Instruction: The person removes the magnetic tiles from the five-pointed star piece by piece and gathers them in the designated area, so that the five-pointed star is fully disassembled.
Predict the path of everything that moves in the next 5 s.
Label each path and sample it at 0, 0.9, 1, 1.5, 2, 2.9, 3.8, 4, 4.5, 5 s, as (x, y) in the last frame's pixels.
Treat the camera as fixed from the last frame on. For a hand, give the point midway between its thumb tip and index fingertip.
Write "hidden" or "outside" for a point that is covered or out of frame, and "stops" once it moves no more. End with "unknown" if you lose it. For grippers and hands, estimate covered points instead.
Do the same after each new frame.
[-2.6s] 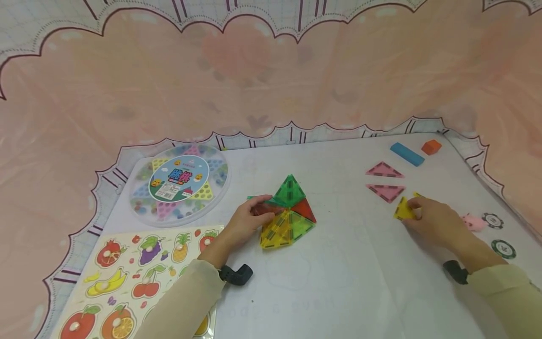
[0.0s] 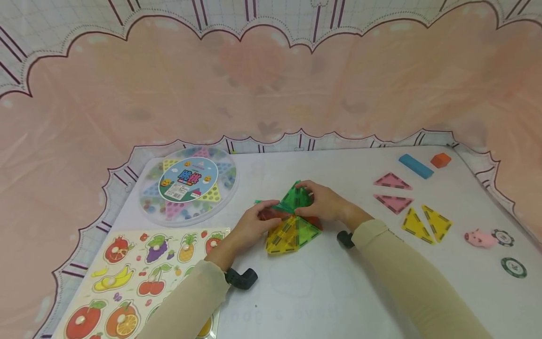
green triangular magnetic tile: (296, 193) (320, 187) (324, 189) (348, 204) (364, 216) (387, 220) (381, 219) stops
right hand: (289, 199) (309, 191) (314, 193) (339, 207) (356, 219) (380, 225) (315, 203) (297, 203) (289, 202) (286, 200)

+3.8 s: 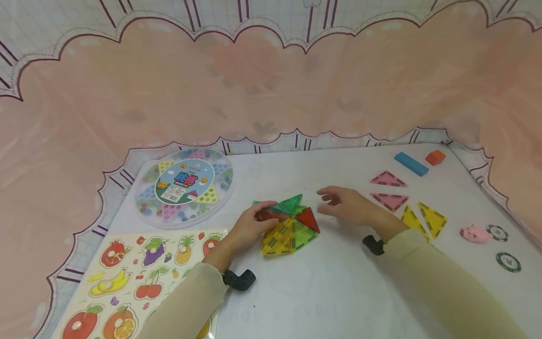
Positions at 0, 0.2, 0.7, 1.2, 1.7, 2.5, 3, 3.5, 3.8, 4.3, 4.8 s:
green triangular magnetic tile: (291, 204) (291, 204) (287, 205) (287, 205) (292, 198) (303, 191) (338, 211) (354, 223) stops
right hand: (311, 202) (294, 203) (285, 202) (282, 200) (286, 195) (298, 191) (337, 210) (359, 218) stops

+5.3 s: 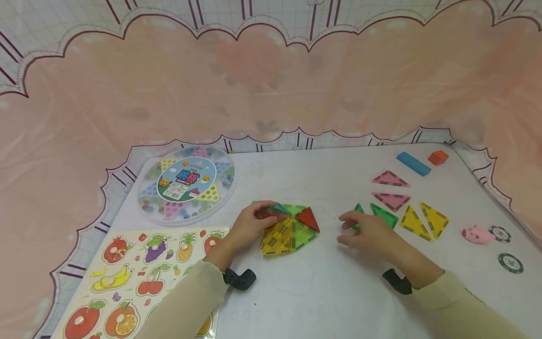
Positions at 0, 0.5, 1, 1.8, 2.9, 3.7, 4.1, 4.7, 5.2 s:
yellow triangular magnetic tile: (282, 242) (286, 237) (289, 229) (295, 217) (295, 216) (295, 215) (296, 215) (308, 220) (334, 196)
yellow triangular magnetic tile: (274, 233) (275, 229) (278, 228) (287, 222) stops
multicolored magnetic tile star: (289, 224) (285, 220) (282, 214) (278, 211) stops
left hand: (271, 211) (262, 207) (255, 210) (260, 215) (271, 208) stops
right hand: (332, 229) (297, 237) (285, 236) (297, 221) (291, 212) (292, 211) (296, 214) (304, 213) (333, 189)

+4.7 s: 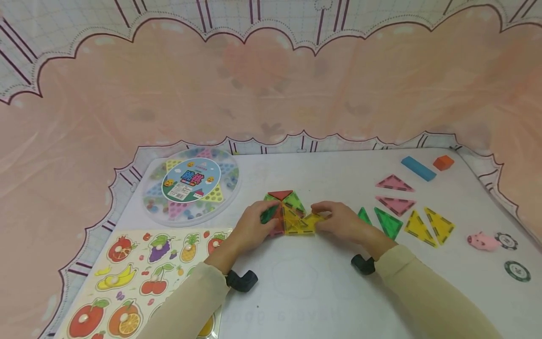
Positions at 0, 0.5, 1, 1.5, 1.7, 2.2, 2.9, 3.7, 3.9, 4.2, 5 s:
yellow triangular magnetic tile: (312, 222) (338, 199) (342, 186) stops
yellow triangular magnetic tile: (293, 223) (293, 223) (293, 223) (293, 223) (293, 223) (293, 223) (293, 224) (296, 227) (298, 228) (298, 228) (314, 226)
right hand: (307, 216) (337, 192) (345, 183) (347, 179) (342, 179) (306, 216) (292, 230) (293, 234) (296, 235) (296, 235) (313, 226)

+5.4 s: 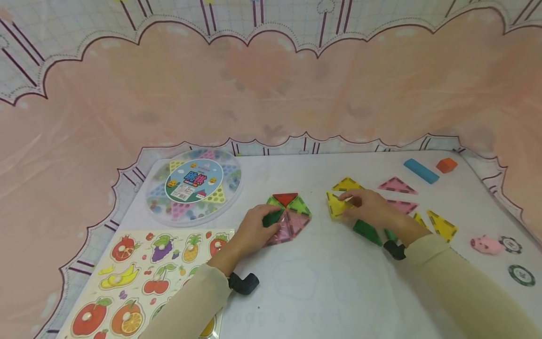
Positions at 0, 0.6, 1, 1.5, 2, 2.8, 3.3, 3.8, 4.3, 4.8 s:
yellow triangular magnetic tile: (336, 205) (347, 202) (348, 201) stops
pink triangular magnetic tile: (283, 233) (283, 233) (283, 233) (283, 233) (283, 233) (292, 238) (296, 236) stops
right hand: (333, 208) (345, 200) (350, 198) (349, 192) (329, 208) (303, 227) (300, 221) (294, 217) (298, 228) (298, 228)

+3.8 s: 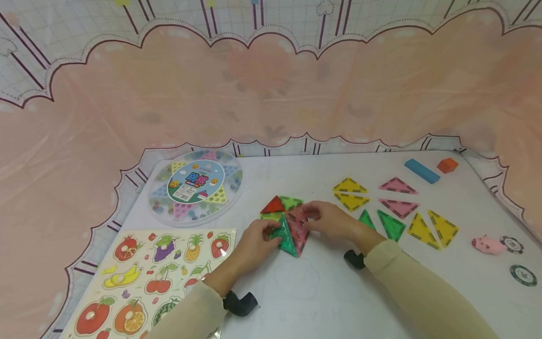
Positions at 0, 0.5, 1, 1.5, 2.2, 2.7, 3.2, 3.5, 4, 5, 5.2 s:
left hand: (276, 232) (278, 210) (277, 210) (272, 216) (281, 216) (281, 216) unknown
right hand: (295, 217) (298, 228) (299, 227) (298, 223) (301, 230) (301, 231) (300, 232) (302, 229) stops

